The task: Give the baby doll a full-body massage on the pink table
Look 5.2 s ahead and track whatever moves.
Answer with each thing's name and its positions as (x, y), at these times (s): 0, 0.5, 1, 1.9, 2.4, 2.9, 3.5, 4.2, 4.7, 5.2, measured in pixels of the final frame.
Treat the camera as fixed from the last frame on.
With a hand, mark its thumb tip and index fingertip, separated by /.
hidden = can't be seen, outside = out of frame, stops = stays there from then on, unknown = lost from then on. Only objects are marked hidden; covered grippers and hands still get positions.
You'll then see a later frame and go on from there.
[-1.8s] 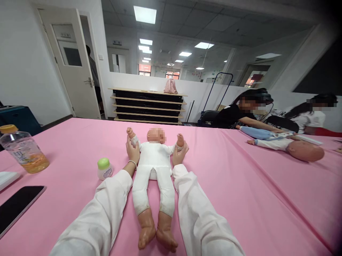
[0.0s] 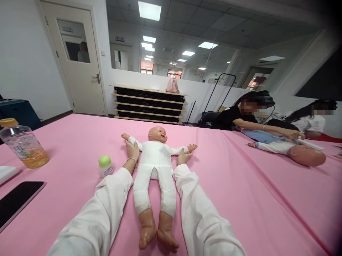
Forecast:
left hand: (136, 142)/(125, 137) (141, 142)/(135, 133) (147, 144)/(153, 139) (148, 145)/(154, 141) (144, 144)/(149, 138) unknown
right hand: (184, 149)/(191, 148) (177, 147)/(184, 140) (165, 149)/(160, 144) (166, 150)/(160, 143) (172, 149)/(173, 140) (186, 149)/(197, 148) (164, 149)/(159, 144) (168, 148)/(167, 141) (185, 149)/(194, 146) (163, 149)/(160, 142)

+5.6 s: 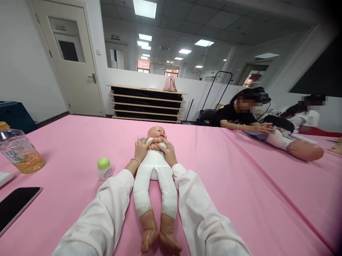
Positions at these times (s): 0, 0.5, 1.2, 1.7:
right hand: (161, 149)/(156, 144) (182, 148)/(190, 145) (191, 148)/(197, 146) (187, 143)/(190, 141)

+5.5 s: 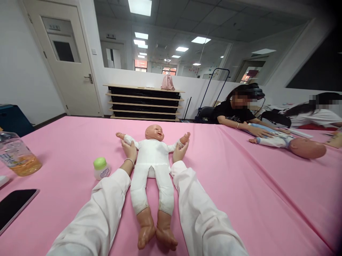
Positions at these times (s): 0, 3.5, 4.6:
right hand: (177, 142)/(182, 136) (173, 187)/(170, 178) (169, 235)/(175, 221)

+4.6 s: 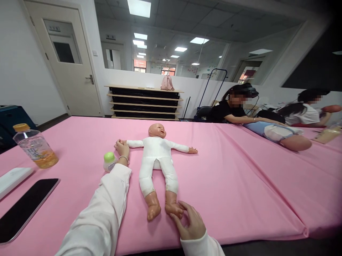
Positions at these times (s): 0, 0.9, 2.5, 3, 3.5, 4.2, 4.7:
left hand: (124, 142)/(121, 139) (154, 134)/(155, 128) unknown
right hand: (173, 211)/(178, 201) (144, 164)/(144, 162) (201, 186)/(199, 181) (151, 154)/(147, 153) (150, 159)/(146, 158) (200, 201)/(203, 192) (191, 207)/(191, 199)

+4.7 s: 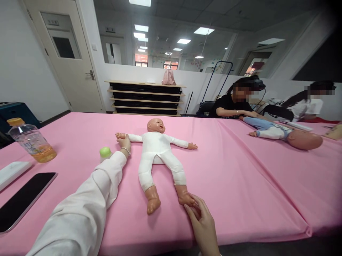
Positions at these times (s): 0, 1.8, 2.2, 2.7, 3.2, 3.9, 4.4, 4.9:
right hand: (187, 203)/(187, 196) (180, 211)/(179, 210) (193, 174)/(192, 172) (147, 165)/(145, 166) (182, 160)/(180, 155) (186, 210)/(184, 200) (177, 152)/(175, 150) (190, 142)/(187, 138)

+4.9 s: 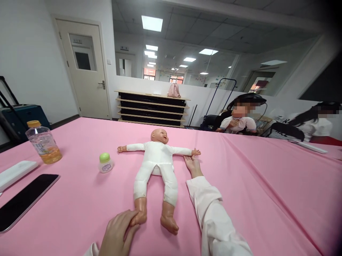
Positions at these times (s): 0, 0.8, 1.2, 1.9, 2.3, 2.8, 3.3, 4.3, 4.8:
left hand: (136, 222)/(139, 211) (158, 156)/(167, 154) (174, 171)/(179, 171) (131, 215)/(136, 213) (137, 164)/(146, 160) (169, 170)/(175, 170) (131, 207)/(135, 205) (171, 165)/(176, 168) (170, 166)/(176, 168)
right hand: (192, 154)/(189, 149) (164, 138)/(162, 135) unknown

